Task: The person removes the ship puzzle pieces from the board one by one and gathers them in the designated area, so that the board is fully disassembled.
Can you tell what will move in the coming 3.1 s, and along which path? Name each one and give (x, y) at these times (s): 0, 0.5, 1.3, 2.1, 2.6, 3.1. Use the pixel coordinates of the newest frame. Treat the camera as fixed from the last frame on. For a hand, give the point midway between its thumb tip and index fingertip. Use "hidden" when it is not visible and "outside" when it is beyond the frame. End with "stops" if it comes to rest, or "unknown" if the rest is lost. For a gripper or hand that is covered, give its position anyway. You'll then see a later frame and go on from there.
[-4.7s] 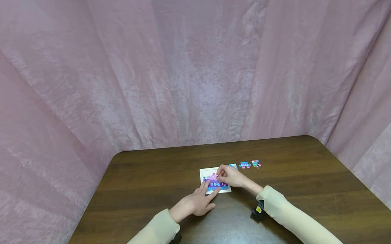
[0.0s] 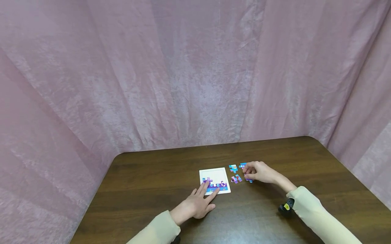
right hand: (242, 174) (235, 177) (223, 183) (221, 184) (220, 184) (213, 181)

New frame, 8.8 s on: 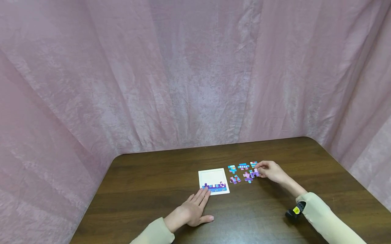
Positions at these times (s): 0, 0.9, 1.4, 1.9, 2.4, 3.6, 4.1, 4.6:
right hand: (254, 169) (260, 172) (261, 171) (253, 168) (245, 169) (225, 182) (220, 186) (220, 185)

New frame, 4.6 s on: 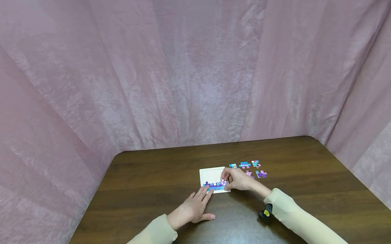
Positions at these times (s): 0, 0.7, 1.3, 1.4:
blue corner puzzle piece with lifebuoy: (223, 184) (225, 183) (231, 184) (232, 184)
right hand: (222, 183) (223, 177) (230, 178) (231, 177)

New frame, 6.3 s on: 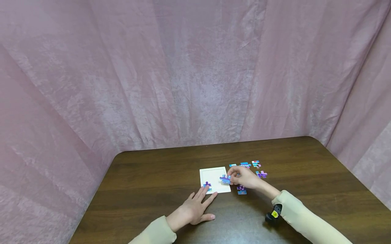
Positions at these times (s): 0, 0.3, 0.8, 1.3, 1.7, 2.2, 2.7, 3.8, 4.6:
blue and purple edge puzzle piece: (225, 180) (230, 179) (234, 180) (241, 181) (246, 182) (250, 184) (254, 186) (253, 190) (253, 190)
right hand: (227, 177) (230, 176) (235, 177) (240, 177) (245, 178) (248, 180) (252, 181) (246, 180) (234, 180)

